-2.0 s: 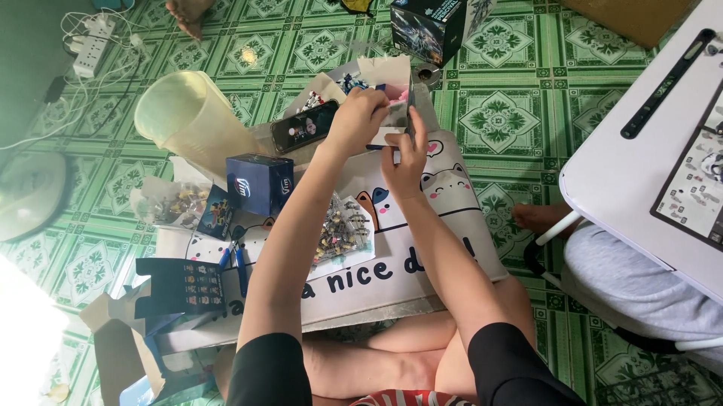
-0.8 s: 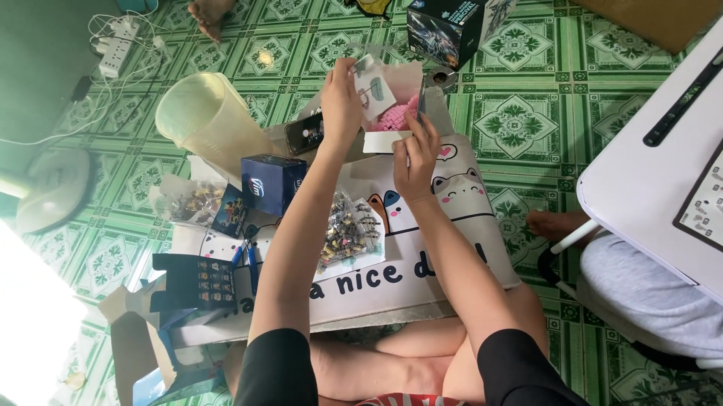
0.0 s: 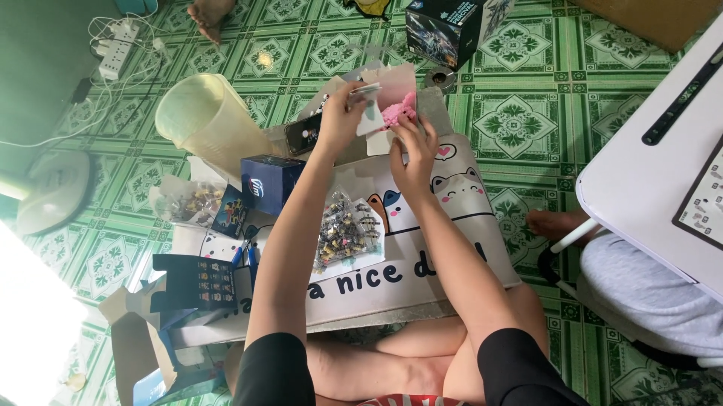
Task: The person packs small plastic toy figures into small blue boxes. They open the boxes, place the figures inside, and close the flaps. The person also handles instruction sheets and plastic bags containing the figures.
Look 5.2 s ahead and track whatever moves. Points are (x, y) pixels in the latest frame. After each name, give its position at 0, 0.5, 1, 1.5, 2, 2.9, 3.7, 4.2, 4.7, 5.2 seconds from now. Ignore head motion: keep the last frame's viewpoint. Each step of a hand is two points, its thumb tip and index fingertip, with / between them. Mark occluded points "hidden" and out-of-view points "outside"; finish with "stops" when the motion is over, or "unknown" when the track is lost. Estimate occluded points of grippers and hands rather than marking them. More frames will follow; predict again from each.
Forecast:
left hand: (363, 104)/(369, 88) (362, 95)/(349, 82) (353, 95)/(357, 94) (352, 103)/(354, 77) (368, 99)/(371, 89) (377, 101)/(378, 101) (371, 105)/(378, 106) (374, 110)/(385, 104) (369, 108)/(365, 91) (364, 106)/(369, 73)
right hand: (396, 137)/(390, 128) (393, 136)/(389, 132) (392, 136)/(388, 133) (389, 137)/(386, 132) (387, 136)/(384, 131) (389, 137)/(385, 133) (389, 137)/(406, 113) (391, 137)/(408, 112) (390, 133)/(395, 121) (375, 141)/(390, 124)

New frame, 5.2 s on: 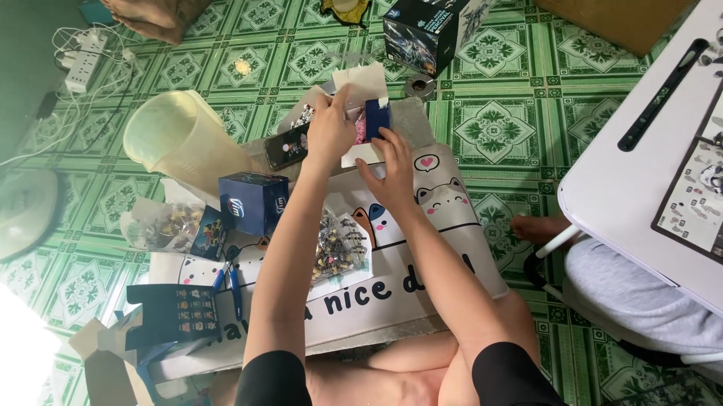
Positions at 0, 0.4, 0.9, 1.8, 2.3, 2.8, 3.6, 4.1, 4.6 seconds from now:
blue box with torn flap: (367, 131) (374, 128) (371, 137) (376, 127) (373, 132) (343, 163) stops
small blue Vim box: (177, 317) (177, 317) (177, 317) (177, 317) (177, 317) (177, 317) (177, 317) (195, 339) (181, 340)
left hand: (344, 122)/(347, 90) (367, 117)/(355, 99) (371, 131)/(362, 122) (375, 143)/(376, 123) (385, 213)/(380, 176) (250, 268)/(225, 258) (251, 281)/(227, 272) (215, 355)/(186, 365) (194, 364)/(136, 378)
right hand: (357, 157)/(371, 140) (355, 161)/(371, 139) (381, 146)/(388, 131) (377, 152)/(394, 126) (376, 160)/(380, 125) (345, 191)/(332, 186) (330, 218)/(335, 218) (336, 217)/(338, 221) (340, 218)/(340, 221)

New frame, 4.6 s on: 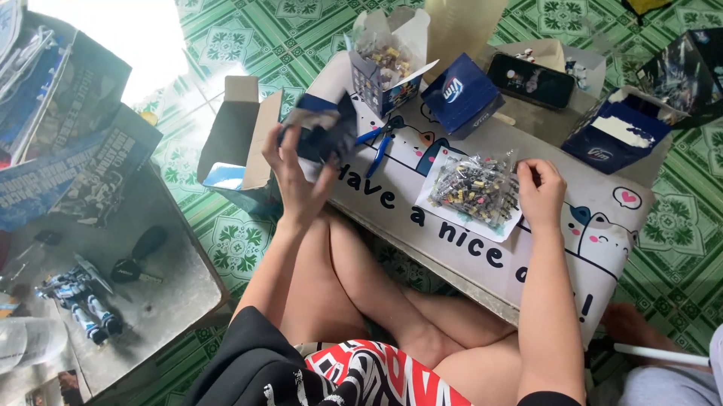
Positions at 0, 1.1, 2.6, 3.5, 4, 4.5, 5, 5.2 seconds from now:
small blue Vim box: (322, 130) (319, 138) (393, 204) (390, 202) (387, 201) (316, 116) (334, 120) (321, 119)
left hand: (334, 158)/(300, 125) (318, 136)/(279, 111) (384, 208)/(387, 198) (386, 247)/(392, 179) (387, 253)/(366, 155) (339, 147)/(300, 99) (358, 102)/(323, 45) (390, 84)/(338, 10)
right hand: (523, 165)/(518, 167) (522, 163)/(518, 163) (398, 243)/(391, 194) (396, 244)/(393, 199) (438, 228)/(420, 182) (430, 210)/(423, 183) (433, 195)/(432, 176) (437, 195)/(436, 176)

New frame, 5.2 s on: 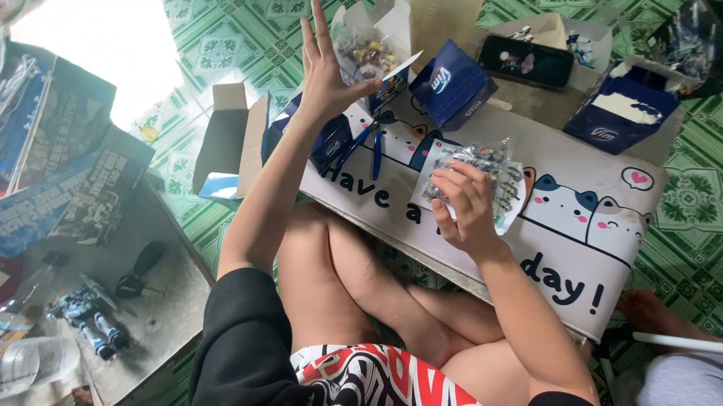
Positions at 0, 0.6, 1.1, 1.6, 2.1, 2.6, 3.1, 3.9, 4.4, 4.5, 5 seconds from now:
blue box with bagged toy pieces: (375, 62) (395, 109) (392, 197) (388, 200) (396, 199) (399, 201) (395, 199) (393, 201) (395, 204) (395, 202) (398, 197)
left hand: (381, 83)/(320, 11) (392, 149)/(320, 80) (390, 254)/(321, 173) (329, 211)/(337, 166) (371, 195)/(362, 153) (388, 200)/(377, 161) (364, 179)/(367, 149) (335, 219)/(386, 178) (385, 225)/(399, 181) (388, 223)/(400, 180) (400, 198)/(399, 172)
right hand: (433, 198)/(431, 179) (425, 202)/(438, 175) (416, 210)/(406, 184) (419, 213)/(426, 185) (418, 220)/(421, 188) (420, 222)/(417, 194) (418, 234)/(396, 213) (395, 238)/(378, 209) (419, 210)/(411, 196) (422, 212)/(410, 196) (434, 204)/(412, 194)

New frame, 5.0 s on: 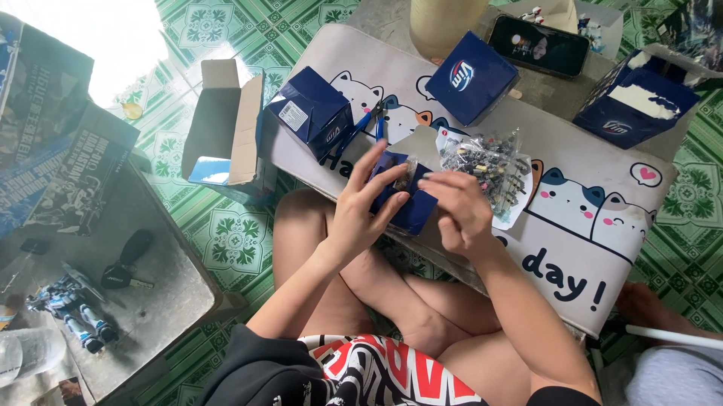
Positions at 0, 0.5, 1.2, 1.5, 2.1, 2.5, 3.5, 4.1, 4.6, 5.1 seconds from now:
blue box with bagged toy pieces: (404, 193) (405, 193) (395, 199) (394, 199) (394, 200) (389, 200) (391, 200) (397, 202) (395, 201) (402, 203)
left hand: (407, 194)/(407, 166) (410, 205)/(425, 192) (394, 231)/(404, 204) (395, 236)/(400, 210) (394, 234)/(396, 214) (393, 233)/(395, 214) (399, 222)/(395, 183) (412, 235)/(394, 170) (411, 241)/(405, 176) (401, 174)/(403, 165)
right hand: (442, 202)/(419, 190) (426, 198)/(430, 158) (403, 226)/(393, 197) (401, 236)/(387, 193) (401, 197)/(401, 190) (389, 196)/(393, 181) (405, 213)/(394, 186) (431, 218)/(417, 188) (406, 200)/(402, 165) (396, 222)/(403, 172)

